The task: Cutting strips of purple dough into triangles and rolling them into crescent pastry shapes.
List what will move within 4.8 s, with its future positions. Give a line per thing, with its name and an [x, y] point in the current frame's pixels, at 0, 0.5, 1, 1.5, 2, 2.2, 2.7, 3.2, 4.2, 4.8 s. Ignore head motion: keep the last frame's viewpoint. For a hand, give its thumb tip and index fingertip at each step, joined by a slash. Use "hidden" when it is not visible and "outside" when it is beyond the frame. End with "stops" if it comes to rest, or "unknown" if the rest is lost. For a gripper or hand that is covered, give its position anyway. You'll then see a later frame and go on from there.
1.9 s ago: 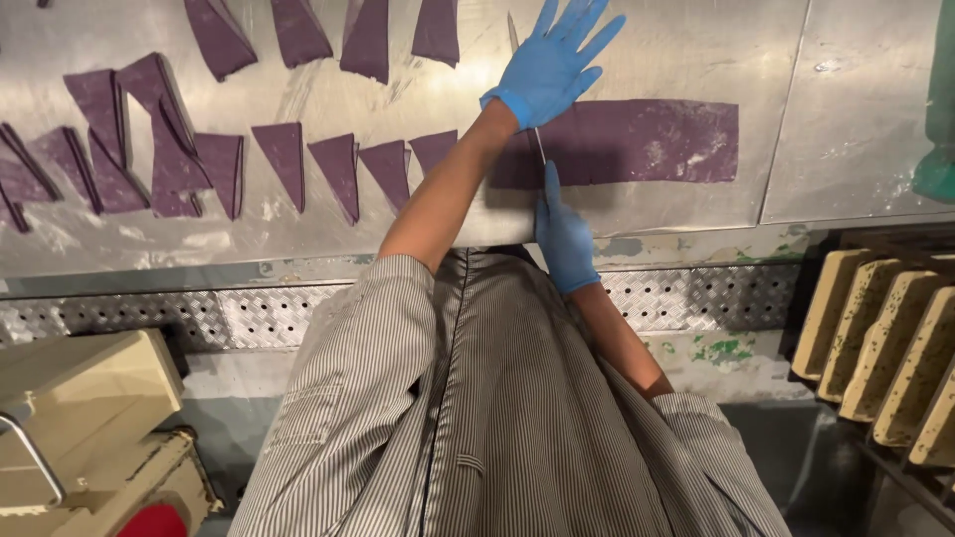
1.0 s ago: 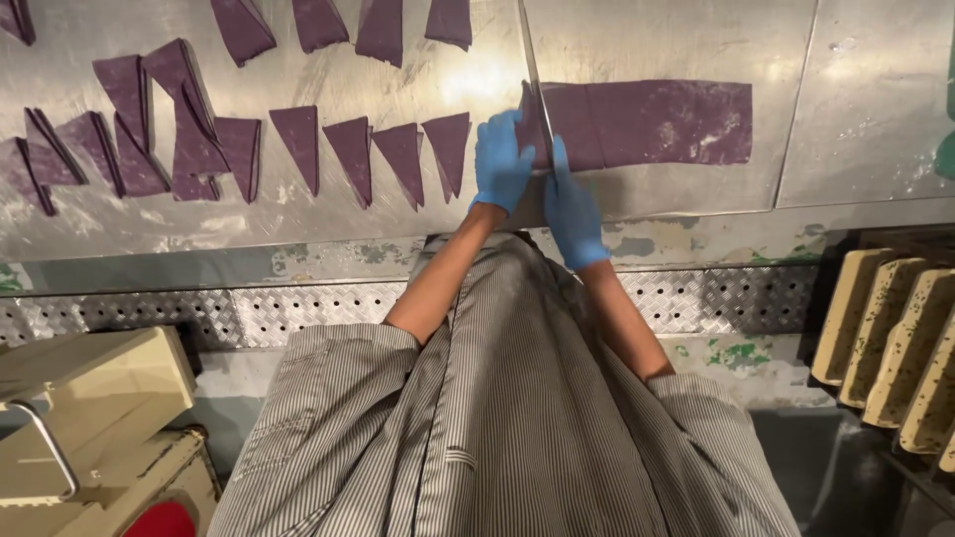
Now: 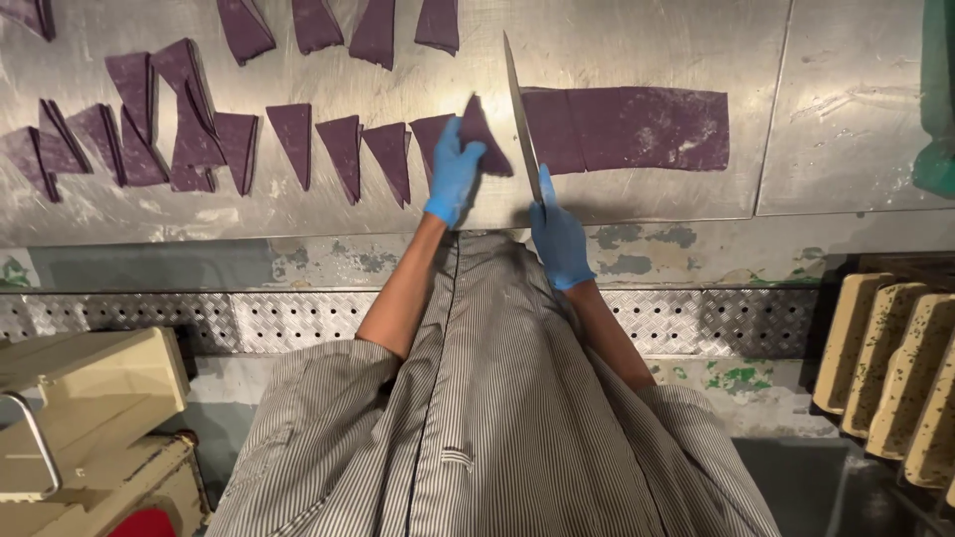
long kitchen knife: [524, 131] [587, 111] [588, 121] [578, 119] [573, 120] [570, 121] [578, 134] [574, 150] [586, 114] [609, 102]
purple dough triangle: [482, 142] outside [501, 16] stops
purple dough triangle: hidden hidden hidden hidden hidden hidden hidden [557, 156] [555, 157] [470, 118]
left hand: [480, 144]/[457, 114] [483, 14]/outside [545, 119]/[550, 91] [541, 115]/[546, 98] [538, 117]/[542, 99] [536, 114]/[541, 97] [595, 108]/[607, 66] [656, 124]/[695, 83] [537, 162]/[555, 143] [520, 163]/[519, 114]
right hand: [535, 202]/[550, 164] [560, 204]/[594, 170] [553, 211]/[587, 181] [547, 210]/[580, 178] [546, 208]/[577, 175] [550, 209]/[575, 176] [544, 208]/[578, 176] [546, 203]/[577, 178] [559, 191]/[591, 157] [597, 196]/[625, 159]

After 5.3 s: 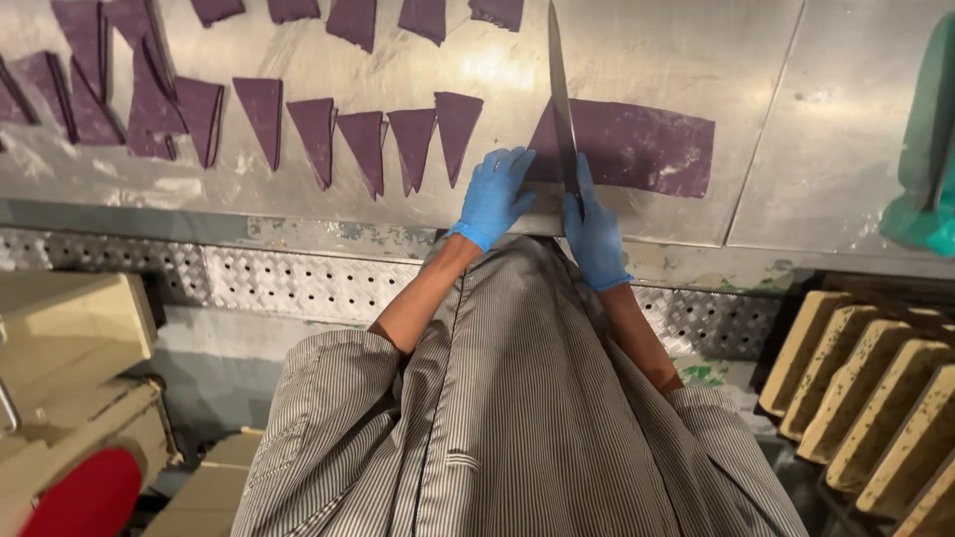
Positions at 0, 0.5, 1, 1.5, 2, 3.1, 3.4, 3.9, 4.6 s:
long kitchen knife: [563, 107] [563, 152] [562, 148] [562, 120] [556, 119] [550, 117] [553, 116] [589, 143] [591, 144]
purple dough triangle: hidden [553, 161] [553, 161] [553, 161] [547, 150] [542, 175] [512, 188] [504, 181] [490, 171]
left hand: [530, 197]/[529, 149] [621, 93]/[641, 30] [629, 95]/[658, 32] [550, 182]/[528, 135] [548, 161]/[533, 148] [538, 181]/[533, 154] [508, 180]/[504, 147] [542, 148]/[553, 110] [549, 133]/[569, 91]
right hand: [569, 198]/[585, 155] [560, 207]/[575, 170] [559, 215]/[578, 177] [562, 209]/[572, 190] [561, 204]/[581, 163] [558, 200]/[576, 159] [558, 201]/[579, 160] [559, 225]/[593, 194] [557, 222]/[589, 192]

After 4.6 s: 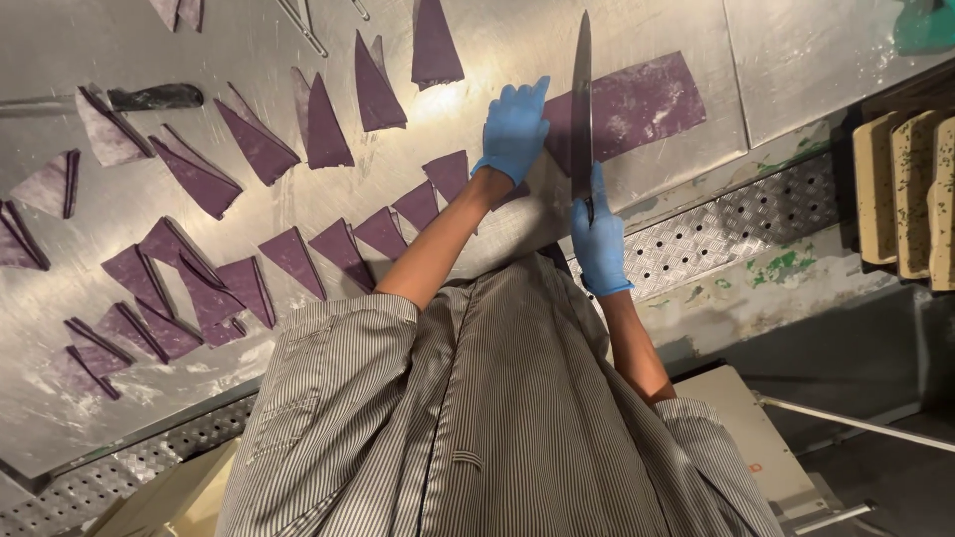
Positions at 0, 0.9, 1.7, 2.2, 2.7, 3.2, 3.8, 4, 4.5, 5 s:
long kitchen knife: [582, 116] [582, 151] [574, 110] [593, 96] [559, 103] [584, 135] [573, 101] stops
purple dough triangle: hidden hidden [564, 145] [494, 112] [502, 132] stops
left hand: [540, 122]/[543, 76] [652, 107]/[674, 46] [552, 149]/[559, 140] [546, 143]/[539, 98] [552, 186]/[551, 160] [632, 62]/outside [576, 167]/[541, 131] [579, 166]/[544, 139] [573, 156]/[558, 146] [572, 151]/[563, 135]
right hand: [578, 202]/[599, 161] [569, 205]/[595, 167] [568, 202]/[591, 162] [609, 188]/[619, 143] [594, 185]/[595, 142] [599, 189]/[599, 148] [602, 183]/[604, 139] [598, 181]/[603, 137] [591, 182]/[598, 135] [597, 185]/[603, 142]

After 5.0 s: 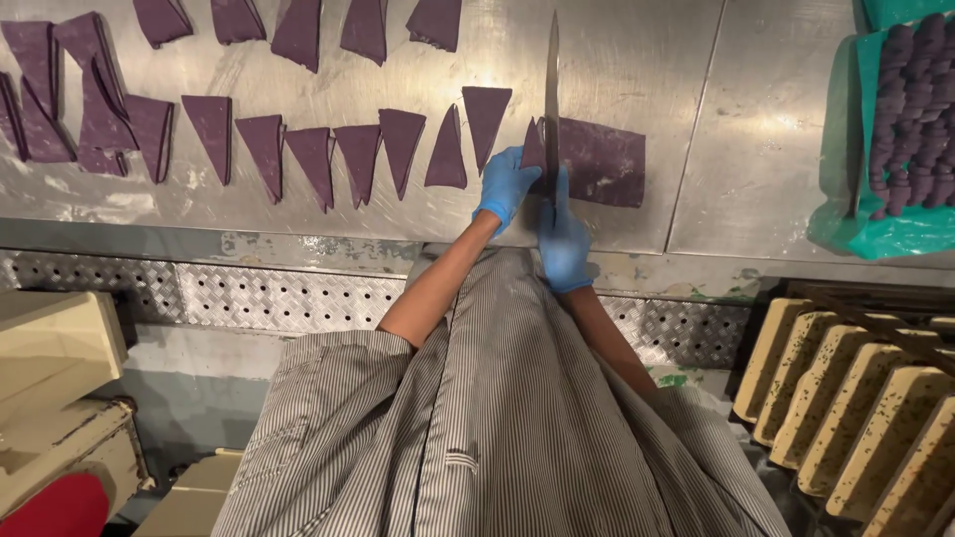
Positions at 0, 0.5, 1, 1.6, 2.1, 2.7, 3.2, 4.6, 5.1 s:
long kitchen knife: [552, 119] [555, 127] [557, 139] [555, 140] [550, 117] [546, 151] [551, 115] [525, 87] [527, 129]
purple dough triangle: [534, 152] [535, 164] [533, 157] [534, 157] [534, 148] [523, 153] [475, 140] outside outside
left hand: [539, 167]/[536, 149] [535, 170]/[533, 158] [534, 167]/[531, 145] [534, 168]/[531, 144] [542, 164]/[533, 141] [530, 161]/[517, 140] [471, 131]/[460, 96] [495, 86]/[510, 21] [603, 112]/[639, 68]
right hand: [549, 206]/[569, 169] [556, 209]/[578, 168] [558, 228]/[576, 189] [547, 222]/[570, 186] [547, 202]/[567, 163] [544, 226]/[565, 189] [535, 207]/[561, 173] [489, 166]/[527, 138] [493, 171]/[528, 147]

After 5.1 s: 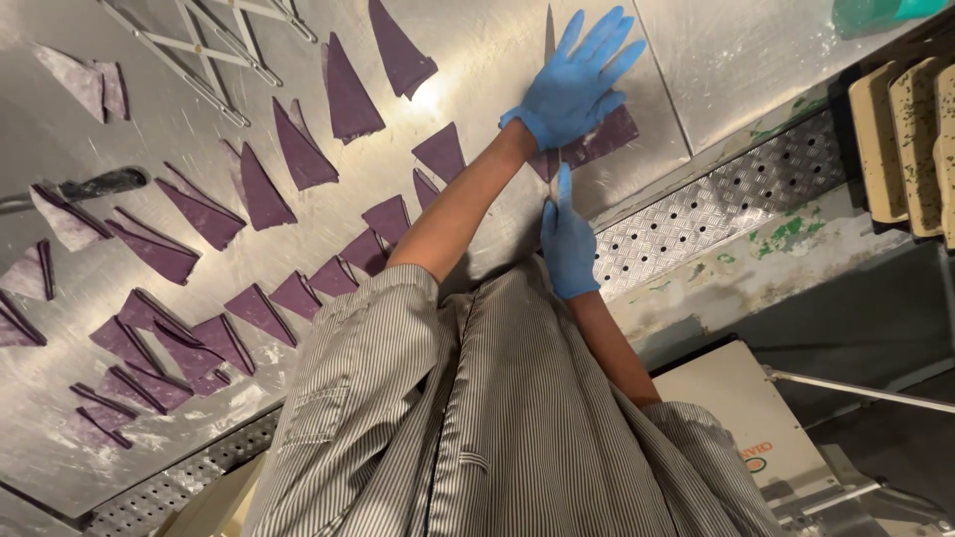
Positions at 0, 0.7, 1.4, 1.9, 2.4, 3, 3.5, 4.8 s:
long kitchen knife: [558, 152] [557, 118] [556, 120] [553, 104] [519, 126] [524, 127] [544, 147] [521, 130]
purple dough triangle: [543, 164] [546, 137] [523, 168] [440, 33] [452, 39] stops
purple dough triangle: hidden hidden hidden hidden hidden hidden [531, 173] [520, 152]
left hand: [623, 98]/[639, 40] [529, 136]/[525, 102] [523, 183]/[523, 163] [483, 96]/[453, 65] [524, 187]/[509, 155] [527, 186]/[505, 143] [545, 80]/[530, 35] [528, 168]/[488, 146]
right hand: [547, 204]/[567, 166] [553, 203]/[572, 165] [557, 207]/[577, 168] [580, 192]/[590, 148] [563, 198]/[561, 154] [568, 203]/[565, 161] stops

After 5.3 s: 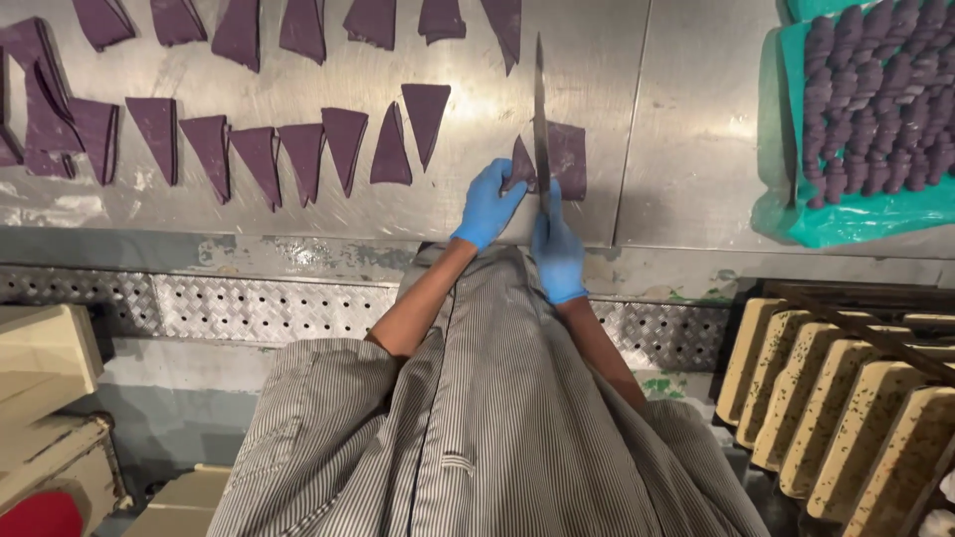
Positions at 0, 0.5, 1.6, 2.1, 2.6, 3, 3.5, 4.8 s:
long kitchen knife: [542, 134] [561, 131] [618, 154] [621, 152] [604, 181] [614, 156] [619, 149] [636, 61]
purple dough triangle: [521, 164] [488, 146] [477, 137] stops
purple dough triangle: hidden hidden hidden hidden [630, 170] [630, 170] [620, 159] [491, 98]
purple dough triangle: hidden hidden hidden hidden [648, 182] [648, 182] [648, 182] [557, 127]
left hand: [524, 183]/[510, 174] [487, 157]/[478, 139] [580, 144]/[592, 125] [619, 138]/[639, 87] [684, 179]/[730, 146] [577, 148]/[603, 113] [571, 165]/[578, 151] [494, 122]/[486, 106]
right hand: [542, 214]/[559, 176] [552, 216]/[577, 180] [573, 228]/[612, 205] [566, 224]/[607, 204] [561, 229]/[600, 208] [567, 227]/[603, 208] [575, 218]/[607, 199] [550, 146]/[586, 110]

